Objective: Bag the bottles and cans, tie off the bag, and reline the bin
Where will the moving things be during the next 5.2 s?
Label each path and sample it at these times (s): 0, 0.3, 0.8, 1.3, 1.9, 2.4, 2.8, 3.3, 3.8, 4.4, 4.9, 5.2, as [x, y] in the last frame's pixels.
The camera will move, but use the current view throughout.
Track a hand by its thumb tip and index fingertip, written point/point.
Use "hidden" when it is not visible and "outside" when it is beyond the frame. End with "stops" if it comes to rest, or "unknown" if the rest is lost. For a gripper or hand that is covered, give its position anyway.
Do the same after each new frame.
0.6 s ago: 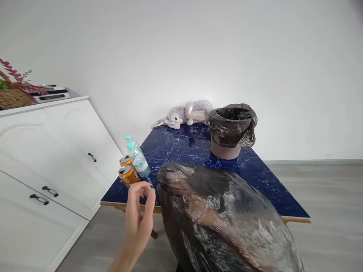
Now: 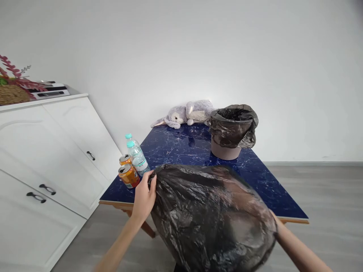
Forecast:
spare black trash bag: [211, 215] [207, 199] [197, 195] [195, 192] [210, 189] [209, 182] [205, 183] [212, 184] [206, 184] [208, 186] [202, 190] [204, 188]
left hand: [156, 176]/[157, 173] [158, 177]/[159, 169] [179, 193]/[178, 173] [162, 210]/[166, 188] [163, 194]/[164, 196] [169, 188]/[171, 182] [166, 191]/[161, 190] [182, 208]/[184, 196] [206, 204]/[210, 186] [194, 213]/[199, 200] [185, 184]/[186, 177] [197, 193]/[205, 184]
right hand: [216, 189]/[211, 178] [255, 162]/[249, 154] [202, 192]/[203, 177] [213, 233]/[194, 214] [252, 172]/[241, 166] [199, 186]/[198, 172] [210, 181]/[211, 170] [200, 198]/[189, 181] [219, 183]/[216, 165] [209, 219]/[199, 197] [218, 185]/[214, 181] [214, 186]/[207, 176]

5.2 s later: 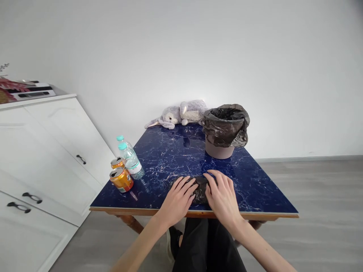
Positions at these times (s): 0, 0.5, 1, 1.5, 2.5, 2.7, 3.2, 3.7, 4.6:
spare black trash bag: [199, 190] [196, 188] [227, 178] [239, 174] stops
left hand: [191, 195]/[200, 185] [187, 195]/[193, 182] [179, 187]/[178, 179] stops
right hand: [209, 187]/[201, 177] [196, 196]/[195, 182] [229, 182]/[224, 171] [233, 180]/[229, 178] [208, 186]/[217, 197] [208, 186]/[222, 196] stops

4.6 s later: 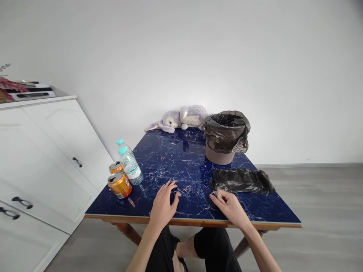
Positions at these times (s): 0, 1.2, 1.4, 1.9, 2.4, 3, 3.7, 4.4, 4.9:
small mauve waste bin: [221, 148] [221, 148] [221, 148] [221, 148] [221, 148] [221, 148] [219, 148] [195, 161] [189, 174]
black bin liner: [226, 132] [226, 132] [226, 132] [226, 132] [226, 132] [226, 132] [221, 132] [195, 145] [190, 157]
left hand: [177, 194]/[178, 188] [177, 193]/[178, 188] [177, 193]/[178, 188] [177, 193]/[178, 188] [177, 194]/[178, 188] [177, 194]/[179, 188] [176, 194]/[178, 189] [176, 195]/[178, 190] [157, 194]/[161, 190]
right hand: [211, 194]/[225, 203] [210, 193]/[224, 203] [210, 194]/[224, 203] [210, 193]/[224, 204] [210, 194]/[224, 204] [209, 194]/[224, 204] [222, 131]/[227, 116] [201, 147]/[203, 147] [211, 169]/[211, 159]

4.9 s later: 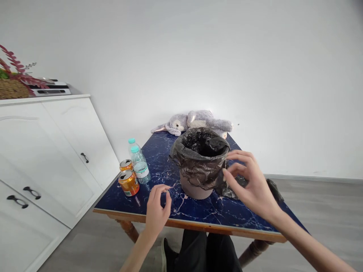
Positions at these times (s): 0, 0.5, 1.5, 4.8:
clear bottle with teal cap: [141, 166] [141, 164] [198, 140] hidden
left hand: [167, 192]/[171, 189] [137, 150]/[134, 143] [207, 131]/[208, 122] unknown
right hand: [225, 170]/[225, 162] [223, 199]/[222, 201] [217, 130]/[215, 125] [206, 138]/[208, 138]

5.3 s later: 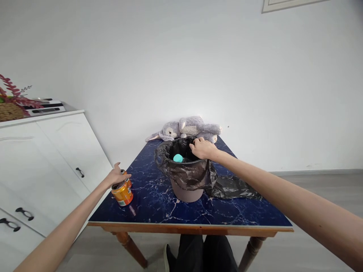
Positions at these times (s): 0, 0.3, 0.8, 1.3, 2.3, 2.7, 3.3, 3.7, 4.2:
black bin liner: [186, 166] [186, 166] [186, 166] [186, 166] [186, 166] [188, 166] [190, 164] [192, 132] [196, 135]
orange drink can: [123, 193] [123, 193] [123, 193] [124, 195] [188, 142] [190, 150] stops
orange drink can: [125, 180] [129, 159] [175, 145] [181, 151] [181, 151] [181, 151] [181, 151] hidden hidden
left hand: [132, 173]/[120, 163] [133, 156]/[123, 147] [177, 149]/[170, 129] [138, 179]/[132, 169] [192, 148]/[185, 129] [174, 138]/[169, 133] [167, 143]/[165, 143] [157, 127]/[152, 128] [139, 128]/[128, 131]

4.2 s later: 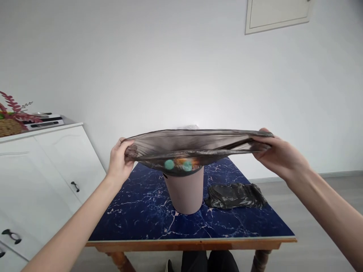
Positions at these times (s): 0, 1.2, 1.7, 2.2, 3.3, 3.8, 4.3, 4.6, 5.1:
black bin liner: [190, 148] [191, 178] [186, 158] [178, 157] [169, 157] [176, 157] [181, 155] [181, 158] [184, 159]
left hand: [137, 142]/[126, 145] [155, 183]/[159, 167] [159, 150]/[168, 151] [167, 135]/[172, 140] [174, 147]/[178, 142] [166, 153]/[152, 140] [182, 160]/[184, 159] [181, 152]/[185, 155] [180, 156]/[182, 159]
right hand: [250, 139]/[267, 139] [211, 204]/[205, 187] [220, 142]/[211, 144] unknown

